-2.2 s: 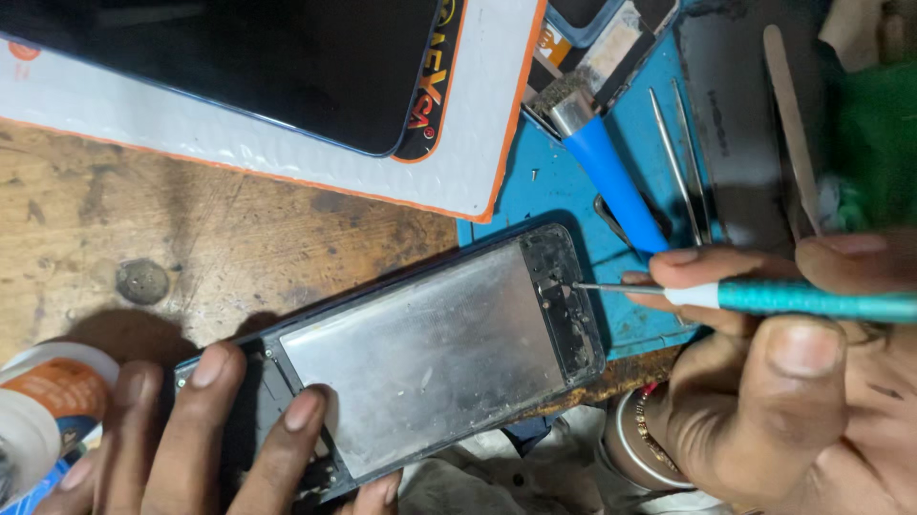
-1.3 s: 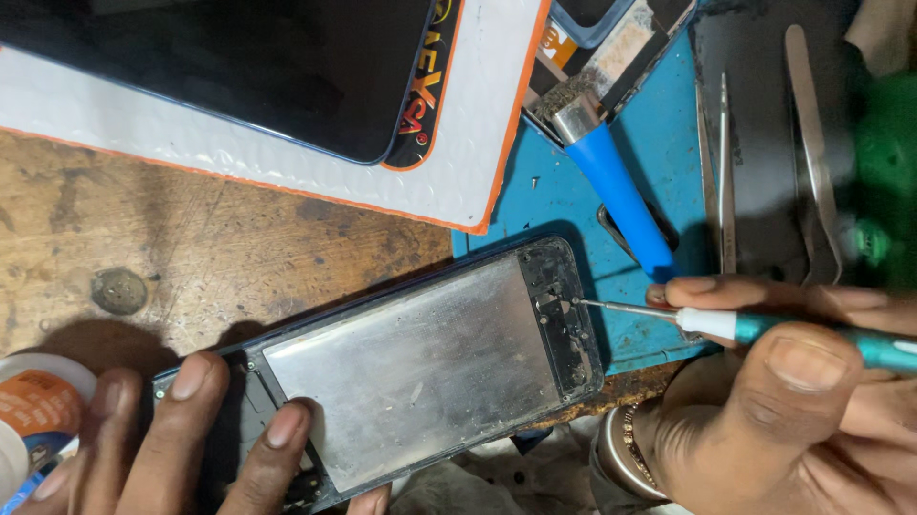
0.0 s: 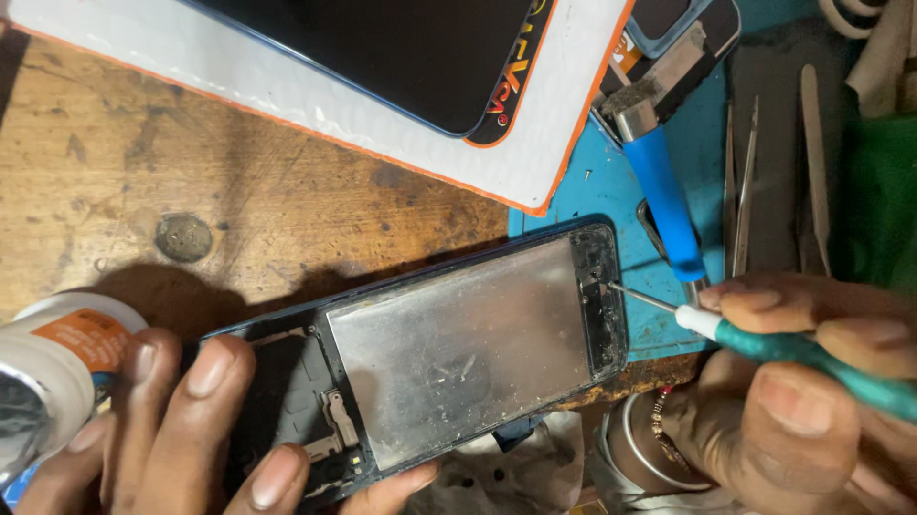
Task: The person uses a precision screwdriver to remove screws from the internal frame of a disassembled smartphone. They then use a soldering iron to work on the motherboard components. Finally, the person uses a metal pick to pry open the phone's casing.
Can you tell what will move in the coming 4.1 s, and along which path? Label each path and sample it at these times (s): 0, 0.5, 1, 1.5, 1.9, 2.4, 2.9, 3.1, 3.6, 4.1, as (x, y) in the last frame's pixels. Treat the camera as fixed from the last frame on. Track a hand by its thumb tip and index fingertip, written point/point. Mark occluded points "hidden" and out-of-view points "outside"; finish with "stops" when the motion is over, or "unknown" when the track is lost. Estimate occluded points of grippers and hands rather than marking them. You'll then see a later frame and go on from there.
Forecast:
teal precision screwdriver: (810, 358) (823, 337) (881, 362) (861, 374) outside outside outside outside outside (724, 429)
disassembled smartphone body: (415, 372) (408, 367) (423, 368) (416, 363) (414, 346) (429, 355) (427, 410) (429, 380) (432, 371) (426, 407)
left hand: (383, 476)/(278, 443) (375, 484)/(273, 442) (378, 475)/(287, 418) (371, 470)/(282, 416) (388, 451)/(288, 379) (420, 415)/(268, 355) (406, 514)/(294, 431) (406, 485)/(302, 403) (418, 478)/(314, 381) outside/(310, 409)
right hand: (756, 369)/(799, 307) (727, 353)/(819, 302) (842, 371)/(860, 330) (796, 346)/(827, 304) (836, 290)/outside outside (866, 436)/(869, 407) (812, 419)/(849, 407) (812, 402)/outside unknown

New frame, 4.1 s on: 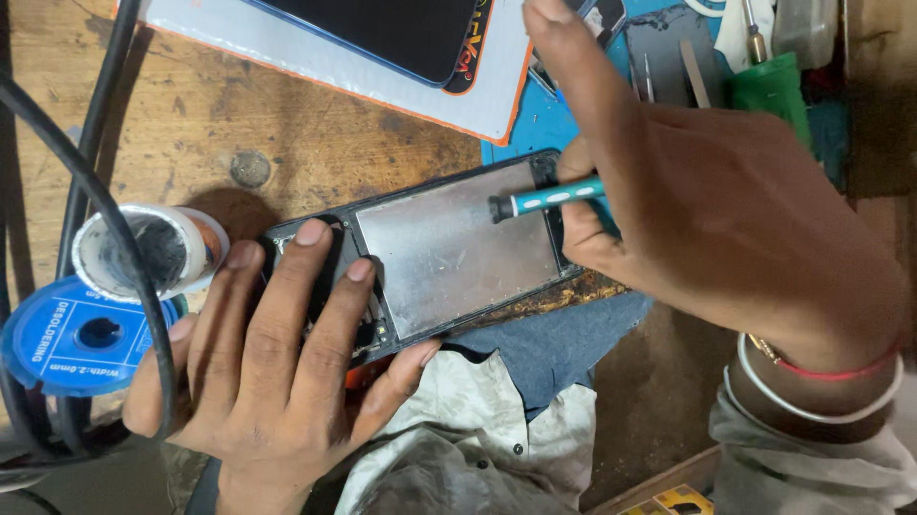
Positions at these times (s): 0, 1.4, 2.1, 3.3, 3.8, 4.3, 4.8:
teal precision screwdriver: (580, 192) (786, 195) (733, 238) (749, 211) (750, 199) (743, 201) (796, 184)
right hand: (573, 224)/(564, 44) (728, 215)/outside (735, 224)/outside (673, 218)/(742, 160) (672, 222)/(714, 187) (674, 211)/(695, 197) (738, 181)/(743, 181)

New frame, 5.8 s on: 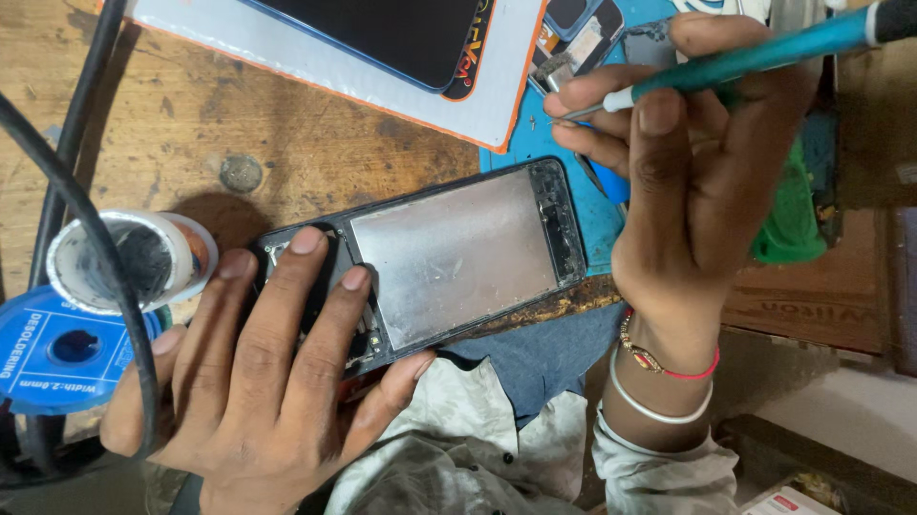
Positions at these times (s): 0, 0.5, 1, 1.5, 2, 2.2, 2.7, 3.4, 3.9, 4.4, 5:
teal precision screwdriver: (745, 61) (769, 56) (821, 112) (773, 289) (603, 199) (579, 185) (494, 215) (510, 177) (483, 145) (502, 154) (484, 167)
disassembled smartphone body: (423, 267) (421, 268) (425, 272) (438, 276) (462, 286) (464, 287) (451, 286) stops
left hand: (418, 352)/(344, 276) (417, 349)/(343, 274) (417, 353)/(325, 282) (384, 382)/(294, 458) (401, 365)/(384, 341) (395, 368)/(377, 344) (396, 363)/(376, 342) (394, 364)/(373, 338) (394, 364)/(372, 343) (388, 371)/(369, 347) (394, 364)/(371, 341)
right hand: (663, 100)/(695, 52) (695, 87)/(744, 2) (783, 130)/(874, 70) (692, 277)/(719, 234) (561, 240)/(686, 203) (504, 227)/(759, 132) (500, 241)/(826, 119) (496, 221)/(825, 66) (482, 207)/(805, 38) (479, 195)/(768, 16) (464, 201)/(715, 16)

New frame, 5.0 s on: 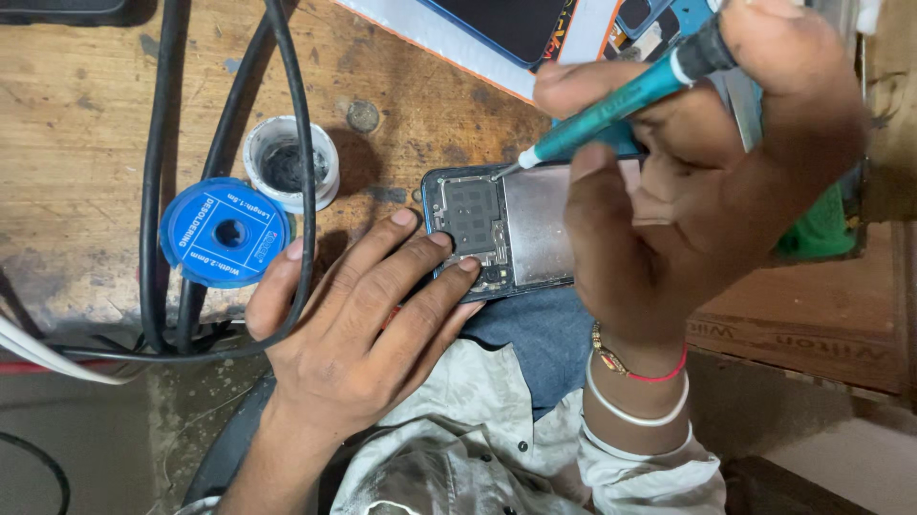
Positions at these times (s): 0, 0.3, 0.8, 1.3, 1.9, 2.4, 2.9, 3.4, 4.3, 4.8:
teal precision screwdriver: (609, 110) (612, 112) (664, 96) (565, 110) (534, 113) (511, 107) (525, 116) (525, 112) (540, 83) (543, 79)
disassembled smartphone body: (537, 226) (537, 225) (538, 225) (523, 229) (520, 240) (513, 247) (516, 243) (513, 235) (517, 230) (521, 229)
left hand: (475, 294)/(466, 266) (467, 297)/(457, 269) (471, 293)/(462, 266) (468, 292)/(461, 263) (472, 292)/(462, 266) (463, 296)/(461, 263) (467, 294)/(458, 263) (469, 312)/(464, 261) (481, 302)/(462, 261) (478, 305)/(459, 266)
right hand: (580, 142)/(804, 5) (567, 158)/(768, 26) (607, 127)/(873, 30) (535, 155)/(721, 23) (476, 152)/(596, 1) (469, 163)/(578, 2) (505, 149)/(599, 26) (485, 159)/(595, 20) (499, 146)/(626, 3) (501, 145)/outside

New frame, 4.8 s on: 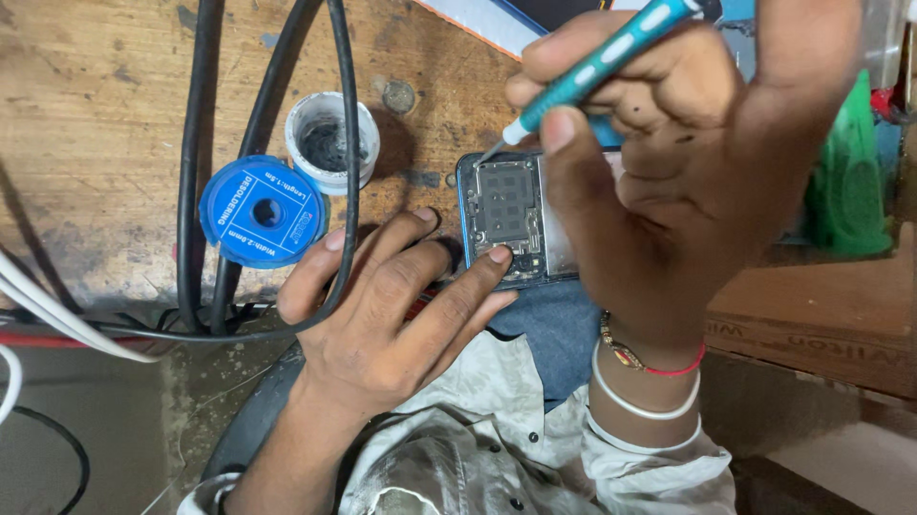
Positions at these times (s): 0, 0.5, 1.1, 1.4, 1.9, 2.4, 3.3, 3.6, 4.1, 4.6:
teal precision screwdriver: (602, 63) (597, 66) (588, 100) (653, 72) (617, 123) (575, 135) (596, 123) (599, 122) (590, 116) (601, 118)
disassembled smartphone body: (555, 220) (554, 223) (552, 222) (563, 223) (550, 226) (554, 225) (578, 214) (552, 223) stops
left hand: (507, 296)/(492, 255) (504, 295)/(496, 255) (512, 299)/(494, 260) (509, 298)/(495, 263) (501, 298)/(494, 260) (500, 299)/(495, 258) (503, 298)/(462, 298) (502, 299)/(457, 303) stops
right hand: (549, 132)/outside (538, 129)/outside (527, 150)/(691, 20) (590, 119)/outside (571, 169)/(792, 47) (519, 204)/(699, 64) (560, 169)/(734, 31) (559, 170)/(721, 36) (543, 171)/(738, 7) (546, 171)/(764, 5)

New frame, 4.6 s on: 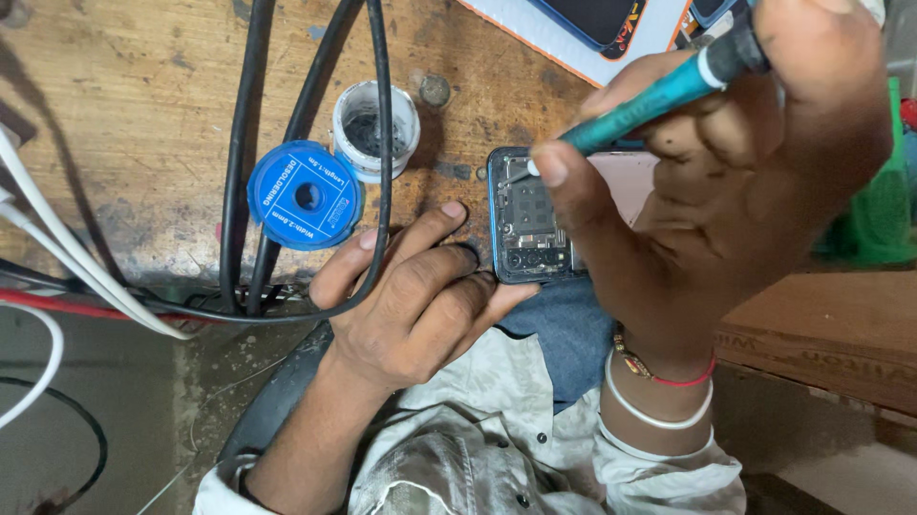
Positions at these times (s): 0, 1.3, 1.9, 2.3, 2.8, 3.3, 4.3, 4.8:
teal precision screwdriver: (638, 110) (827, 47) (902, 20) (700, 183) (659, 205) (633, 184) (630, 171) (631, 165)
disassembled smartphone body: (576, 217) (606, 210) (605, 211) (594, 211) (592, 206) (587, 212) stops
left hand: (521, 290)/(476, 294) (514, 291)/(474, 291) (514, 292)/(474, 292) (519, 283)/(490, 271) (517, 286)/(487, 274) (518, 287)/(489, 275) (517, 284)/(487, 253) (518, 284)/(490, 256)
right hand: (577, 164)/outside (772, 101)/(859, 52) (848, 72)/(897, 14) (626, 218)/(860, 167) (601, 234)/(837, 162) (581, 234)/(792, 139) (580, 210)/(771, 87) (586, 208)/(805, 87)

